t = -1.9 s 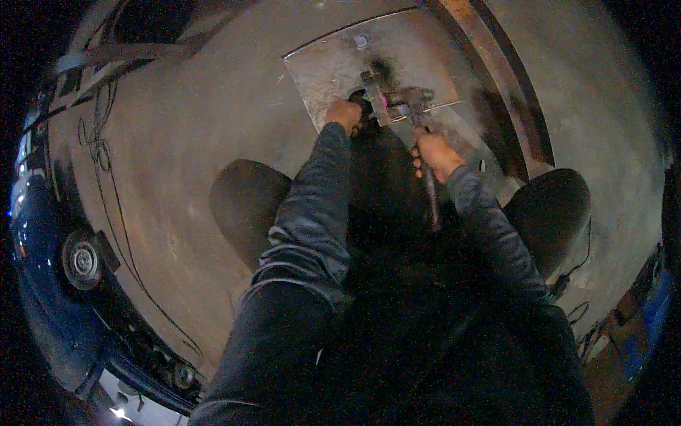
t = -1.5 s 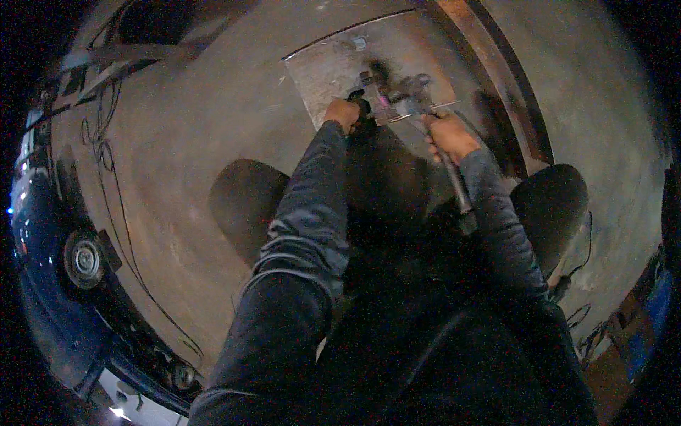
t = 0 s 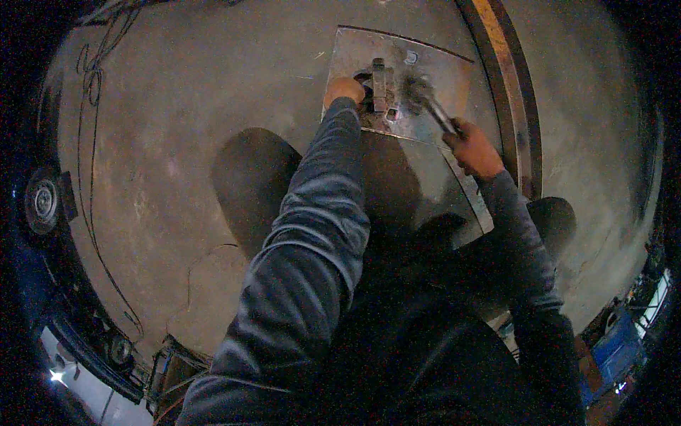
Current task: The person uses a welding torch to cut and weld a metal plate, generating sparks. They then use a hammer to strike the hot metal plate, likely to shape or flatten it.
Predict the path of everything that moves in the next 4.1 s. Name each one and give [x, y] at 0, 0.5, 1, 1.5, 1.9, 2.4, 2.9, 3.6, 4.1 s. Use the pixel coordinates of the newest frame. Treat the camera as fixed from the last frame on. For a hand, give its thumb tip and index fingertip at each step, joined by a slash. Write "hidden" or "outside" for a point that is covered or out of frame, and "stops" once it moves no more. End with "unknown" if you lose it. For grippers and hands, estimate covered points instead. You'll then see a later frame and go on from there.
ball-peen hammer: [445, 124] [510, 165] [447, 190] [442, 210] [475, 203] stops
steel checker plate with square hole: [399, 85] [399, 85] [399, 85] [399, 85] [399, 85] [399, 85] [395, 81] [431, 70] [506, 38]
metal block with ring handle: [377, 85] [363, 72] [304, 56] [278, 101] [282, 99] [285, 88] stops
green lighter: hidden hidden [274, 96] [255, 141] [267, 138] hidden hidden hidden outside
left hand: [355, 89]/[350, 89] [349, 78]/[345, 75] [293, 81]/[287, 80] [268, 114]/[274, 118] [271, 112]/[274, 119] [307, 44]/[298, 41] [316, 119]/[320, 112] [338, 106]/[341, 92] [525, 4]/[508, 1]
right hand: [447, 132]/[451, 120] [514, 155]/[509, 151] [429, 194]/[449, 194] [416, 221]/[420, 217] [520, 222]/[515, 211] [599, 328]/[601, 316] [585, 337]/[591, 325] [594, 306]/[595, 293] [589, 300]/[592, 284]

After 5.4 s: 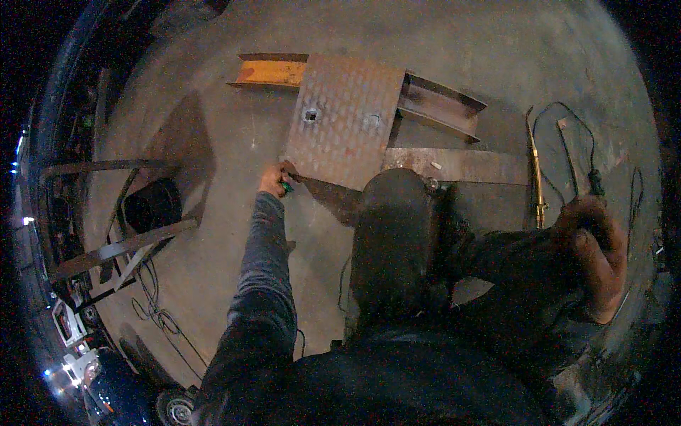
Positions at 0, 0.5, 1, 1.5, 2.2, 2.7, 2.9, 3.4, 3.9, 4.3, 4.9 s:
steel checker plate with square hole: [344, 119] [361, 117] [377, 94] [380, 92] [380, 84] stops
green lighter: [286, 187] [333, 198] [352, 164] [358, 165] [335, 182] [315, 197] [327, 191] [369, 171] [436, 141] [426, 152] hidden
brass gas welding torch: [537, 179] [537, 179] [537, 179] [537, 179] [554, 188] [549, 188] [554, 179] [554, 74] [441, 106] [444, 105] [485, 81]
left hand: [279, 166]/[282, 164] [333, 170]/[336, 171] [348, 136]/[349, 138] [359, 138]/[360, 142] [325, 189]/[330, 185] [307, 179]/[301, 173] [354, 132]/[348, 120] [505, 148]/[502, 128] [431, 101]/[453, 104] [429, 101]/[457, 105] [495, 172]/[504, 148]
right hand: [579, 241]/[570, 210] [568, 227]/[560, 202] [566, 236]/[561, 208] [566, 221]/[562, 201] [548, 225]/[560, 220] [543, 228]/[547, 228] [550, 216]/[554, 213] [606, 176]/[611, 162] [486, 200]/[498, 162] [485, 177]/[476, 168] [514, 160]/[519, 137]

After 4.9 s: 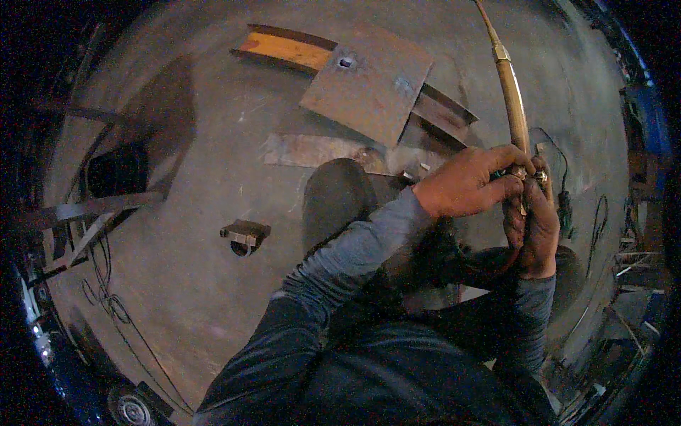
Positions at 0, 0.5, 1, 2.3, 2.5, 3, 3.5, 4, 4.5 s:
green lighter: hidden hidden [468, 143] [316, 33] [303, 34] [309, 43] hidden hidden hidden
brass gas welding torch: [513, 104] [510, 102] [519, 126] [452, 108] [445, 107] [449, 111] [452, 113] [515, 101] [524, 107]
left hand: [519, 186]/[526, 167] [516, 171]/[520, 152] [480, 145]/[480, 124] [327, 33]/[316, 22] [314, 31]/[300, 22] [307, 29]/[299, 22] [319, 24]/[312, 27] [521, 192]/[529, 163] [526, 208]/[534, 191]
right hand: [531, 177]/[530, 158] [527, 165]/[522, 155] [526, 173]/[526, 163] [491, 219]/[506, 190] [491, 227]/[504, 196] [493, 232]/[505, 200] [499, 227]/[512, 190] [553, 190]/[542, 175] [563, 193]/[549, 181]

